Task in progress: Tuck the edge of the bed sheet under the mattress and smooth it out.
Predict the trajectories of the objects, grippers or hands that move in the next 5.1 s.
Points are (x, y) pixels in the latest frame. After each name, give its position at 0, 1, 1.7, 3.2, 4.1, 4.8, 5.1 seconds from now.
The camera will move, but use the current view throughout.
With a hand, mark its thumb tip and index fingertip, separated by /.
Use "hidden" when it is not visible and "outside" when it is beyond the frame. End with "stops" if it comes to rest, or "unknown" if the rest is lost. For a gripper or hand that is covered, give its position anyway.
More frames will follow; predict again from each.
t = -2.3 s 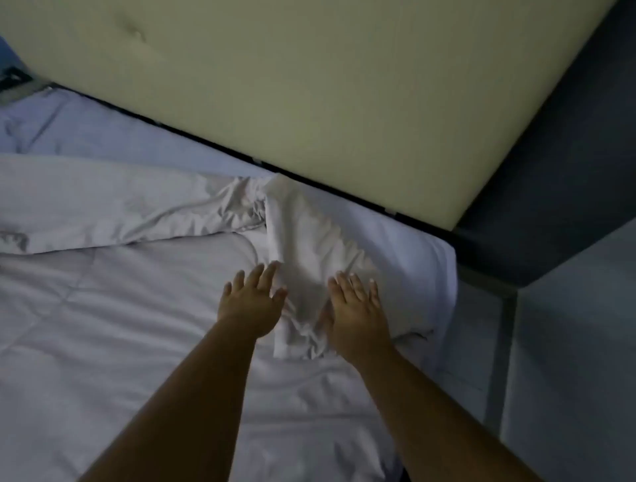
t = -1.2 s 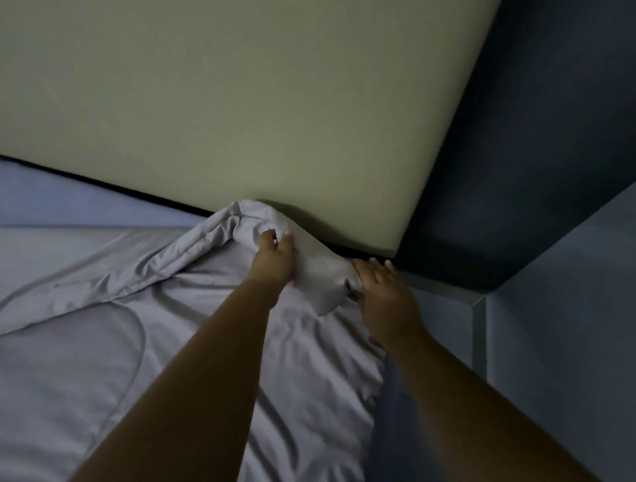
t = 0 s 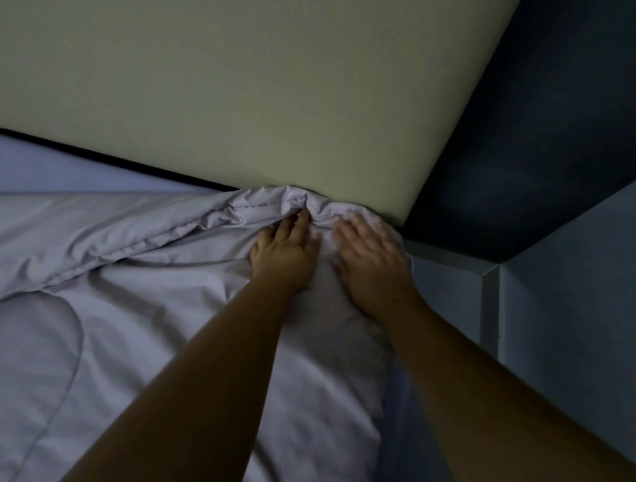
gray quilted comforter: (169, 328) (110, 400) outside outside outside outside hidden
left hand: (318, 234)/(302, 208) (257, 295)/(248, 262) (110, 414)/(85, 372) unknown
right hand: (338, 252)/(337, 227) (313, 295)/(340, 270) (203, 374)/(237, 324) unknown

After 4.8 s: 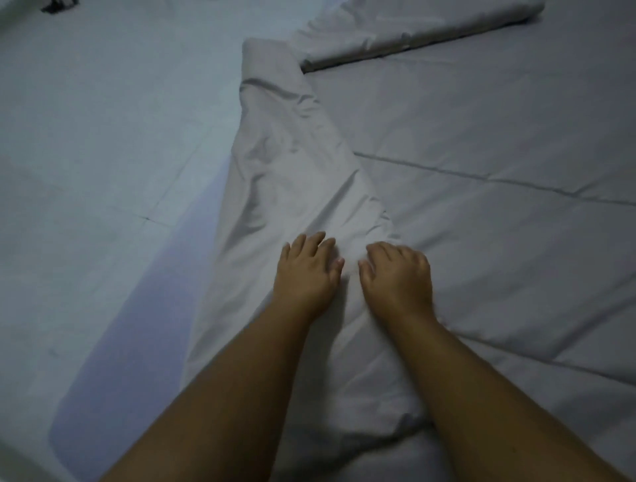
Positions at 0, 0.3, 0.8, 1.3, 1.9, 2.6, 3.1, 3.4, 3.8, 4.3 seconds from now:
gray quilted comforter: (457, 199) (469, 184) (464, 205) (463, 241) (397, 284) (222, 269) (166, 238) (187, 246) (194, 257) (223, 256)
left hand: (339, 256)/(329, 235) (340, 231)/(336, 209) (350, 221)/(357, 200) (391, 256)/(416, 236) (321, 292)/(323, 280) (151, 307)/(174, 298) (91, 293)/(124, 284) (133, 271)/(135, 283) (143, 274)/(129, 280) (175, 233)/(174, 245)
right hand: (366, 265)/(373, 260) (367, 242)/(376, 241) (375, 238)/(386, 237) (420, 315)/(436, 316) (328, 352)/(333, 364) (125, 350)/(143, 368) (66, 324)/(71, 342) (109, 332)/(142, 336) (103, 330)/(153, 338) (149, 278)/(187, 286)

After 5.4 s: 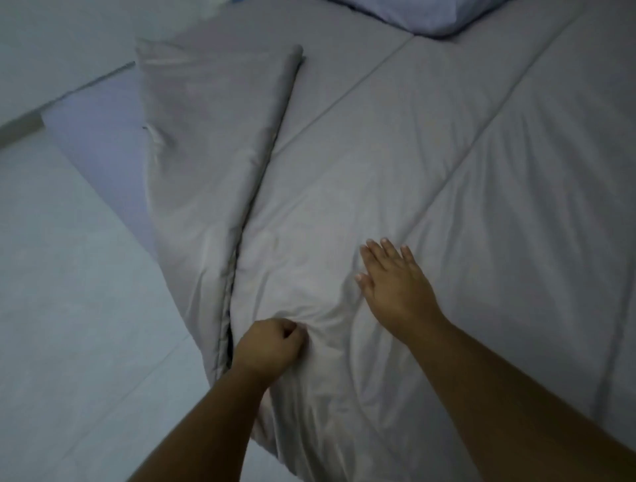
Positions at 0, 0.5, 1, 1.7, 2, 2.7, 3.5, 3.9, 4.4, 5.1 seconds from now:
gray quilted comforter: (427, 189) (427, 189) (427, 189) (340, 103) (337, 116) (249, 84) (182, 101) (187, 102) (201, 84) (252, 49)
left hand: (305, 323)/(295, 349) (248, 177)/(236, 191) (233, 103)/(241, 95) (258, 61)/(267, 55) (260, 75)/(267, 70) (127, 80)/(133, 83) (53, 101)/(57, 106) (59, 88)/(64, 103) (99, 68)/(102, 87) (144, 43)/(147, 53)
right hand: (361, 271)/(363, 241) (269, 159)/(289, 162) (269, 93)/(285, 105) (282, 82)/(301, 77) (280, 94)/(295, 97) (147, 102)/(159, 113) (100, 105)/(110, 112) (101, 99)/(121, 102) (127, 79)/(141, 71) (153, 35)/(170, 42)

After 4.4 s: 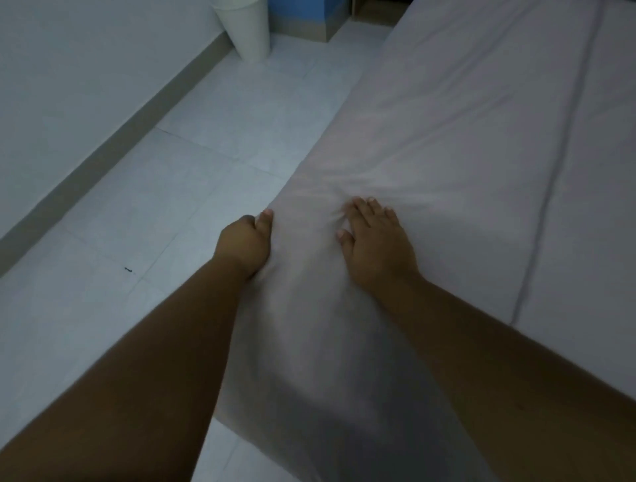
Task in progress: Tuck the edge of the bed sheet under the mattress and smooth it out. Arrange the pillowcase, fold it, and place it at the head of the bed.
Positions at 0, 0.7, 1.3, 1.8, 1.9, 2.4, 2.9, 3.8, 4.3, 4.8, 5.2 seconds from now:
gray quilted comforter: (467, 199) (546, 111) (546, 111) (546, 111) (546, 111) (546, 111) (546, 111) outside outside outside outside
left hand: (264, 207)/(255, 231) (324, 130)/(315, 142) (309, 82)/(308, 93) (364, 26)/(364, 40) (364, 11)/(363, 27) outside outside outside outside outside outside
right hand: (342, 226)/(350, 198) (363, 119)/(374, 118) (329, 70)/(342, 95) (378, 22)/(386, 42) (386, 9)/(392, 30) outside outside outside outside outside outside

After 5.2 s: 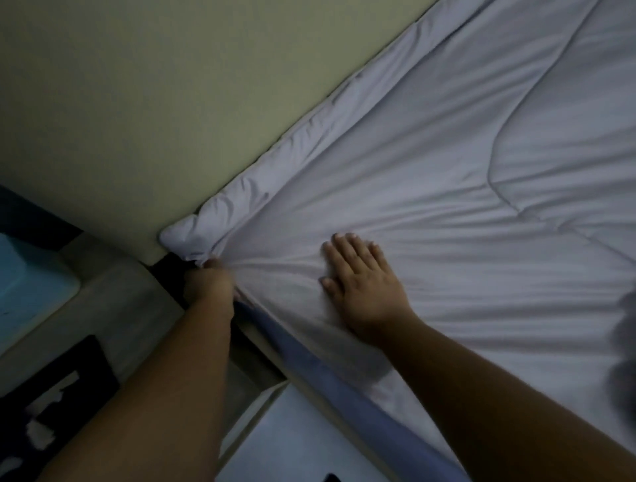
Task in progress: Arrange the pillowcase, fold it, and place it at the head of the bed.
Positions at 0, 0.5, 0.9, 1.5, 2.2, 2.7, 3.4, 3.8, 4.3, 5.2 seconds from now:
gray quilted comforter: (467, 209) (465, 210) outside stops
left hand: (208, 254)/(202, 269) (216, 238)/(174, 249) (354, 206)/(304, 181) outside outside outside outside outside outside outside
right hand: (326, 276)/(332, 249) (327, 275)/(335, 249) (431, 230)/(436, 191) outside outside outside outside outside outside outside

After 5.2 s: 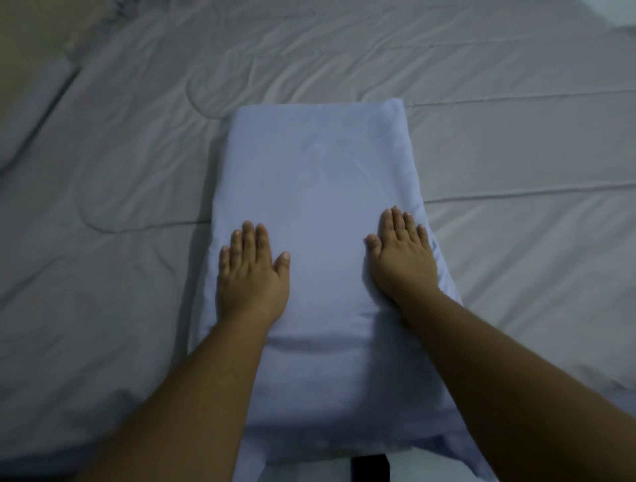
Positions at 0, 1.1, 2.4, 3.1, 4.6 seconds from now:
pillow in lavender pillowcase: (323, 268) (323, 268) (204, 220) outside outside
left hand: (281, 251)/(254, 223) (297, 189)/(278, 160) (53, 139)/(61, 171) outside outside
right hand: (375, 235)/(392, 209) (342, 176)/(358, 149) (240, 130)/(258, 149) (23, 183)/(59, 189) outside

